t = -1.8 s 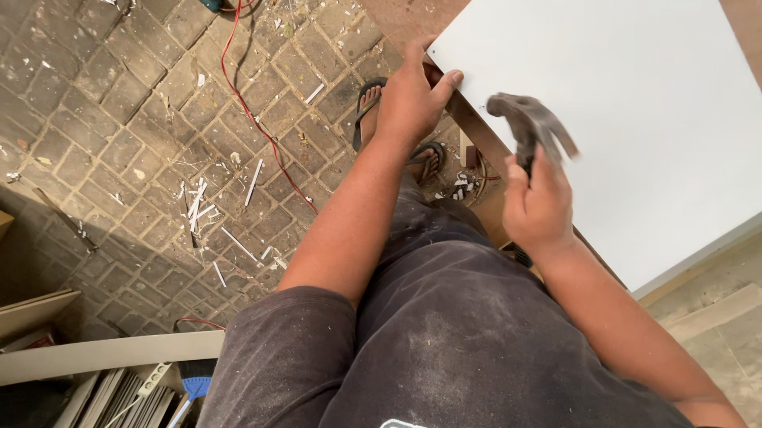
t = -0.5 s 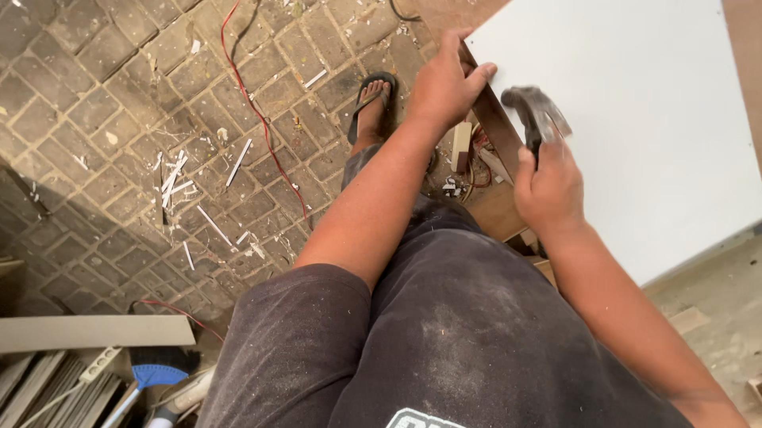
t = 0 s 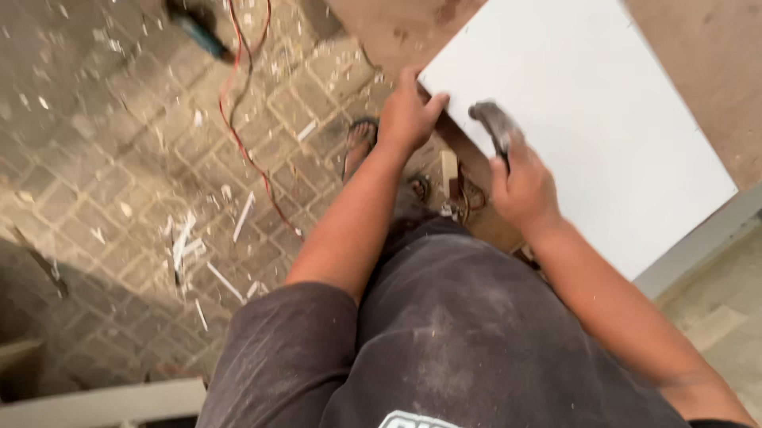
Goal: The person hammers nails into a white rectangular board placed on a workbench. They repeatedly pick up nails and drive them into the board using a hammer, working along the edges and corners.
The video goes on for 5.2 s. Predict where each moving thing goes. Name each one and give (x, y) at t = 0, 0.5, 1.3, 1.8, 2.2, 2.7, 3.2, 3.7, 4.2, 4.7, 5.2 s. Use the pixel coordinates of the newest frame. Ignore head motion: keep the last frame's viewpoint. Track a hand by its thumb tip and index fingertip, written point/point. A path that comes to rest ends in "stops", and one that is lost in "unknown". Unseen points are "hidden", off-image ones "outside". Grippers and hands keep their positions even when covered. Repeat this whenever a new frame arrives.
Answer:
claw hammer with black grip: (498, 131) (494, 133) (605, 216) (573, 308) (617, 308) (635, 289) (640, 294) (559, 329) (629, 308) (674, 268) (647, 274)
white rectangular board: (577, 125) (587, 128) (610, 121) (610, 121) (610, 121) (610, 121) (638, 122) (607, 170) (634, 143) (611, 120) (611, 120)
left hand: (444, 94)/(423, 75) (449, 99)/(424, 78) outside outside outside outside outside outside outside (541, 69)/(551, 77) (493, 240)/(503, 247)
right hand: (496, 159)/(508, 122) (487, 155)/(499, 137) (582, 226)/(574, 228) (559, 295)/(554, 302) (617, 292)/(621, 300) (621, 271)/(638, 288) (633, 276)/(642, 281) (618, 297)/(625, 304) (632, 287)/(639, 299) (664, 254)/(673, 259) (628, 264)/(635, 259)

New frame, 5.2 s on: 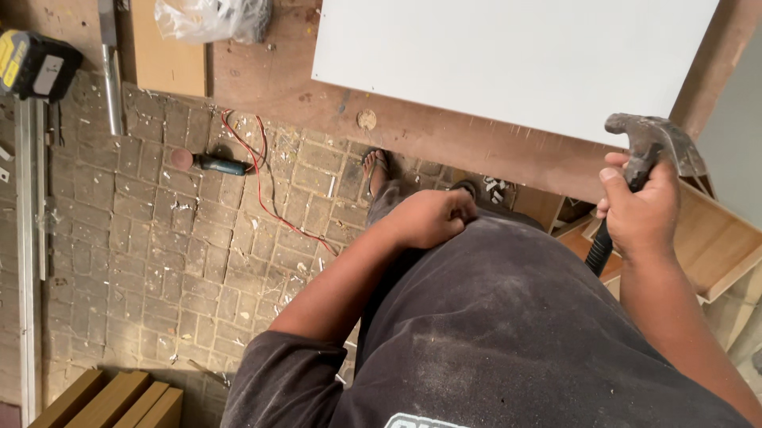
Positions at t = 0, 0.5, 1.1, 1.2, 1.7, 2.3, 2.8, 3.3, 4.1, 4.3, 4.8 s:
claw hammer with black grip: (637, 169) (604, 181) (559, 150) (552, 147) (534, 131) (524, 123) (524, 122) (624, 116) (622, 172) (627, 163) (652, 153)
white rectangular board: (506, 50) (506, 50) (506, 50) (506, 50) (506, 50) (506, 50) (506, 50) (506, 50) (531, 76) (529, 72) (543, 63)
small metal nail: hidden hidden hidden hidden (484, 101) hidden hidden (456, 126) stops
left hand: (454, 222)/(472, 221) (454, 144)/(456, 138) (487, 111)/(490, 99) (486, 112)/(489, 97) (487, 110)/(490, 94) (488, 120)/(486, 94) (488, 118)/(484, 92) (401, 121)/(392, 114) (414, 112)/(415, 125) (413, 112)/(413, 115) (420, 104)/(429, 95)
right hand: (611, 169)/(616, 161) (579, 186)/(579, 183) (543, 159)/(548, 158) (539, 157)/(540, 146) (527, 150)/(540, 136) (513, 144)/(526, 113) (515, 144)/(527, 117) (611, 118)/(617, 118) (602, 179)/(606, 169) (600, 165)/(608, 166) (621, 155)/(634, 158)

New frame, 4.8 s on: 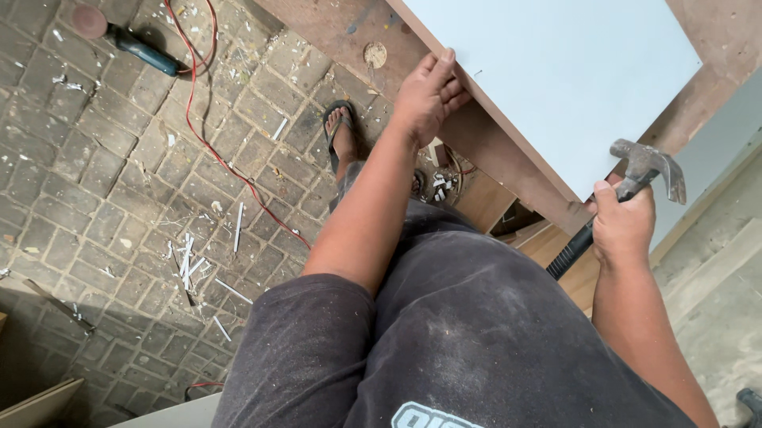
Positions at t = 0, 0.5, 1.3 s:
claw hammer with black grip: (629, 187) (597, 187) (520, 172)
white rectangular board: (566, 69) (538, 90) (505, 116)
left hand: (452, 53)/(454, 52) (449, 104)/(449, 114) (437, 143)/(436, 150)
right hand: (603, 181)/(611, 187) (569, 190)/(566, 210) (503, 173)/(513, 178)

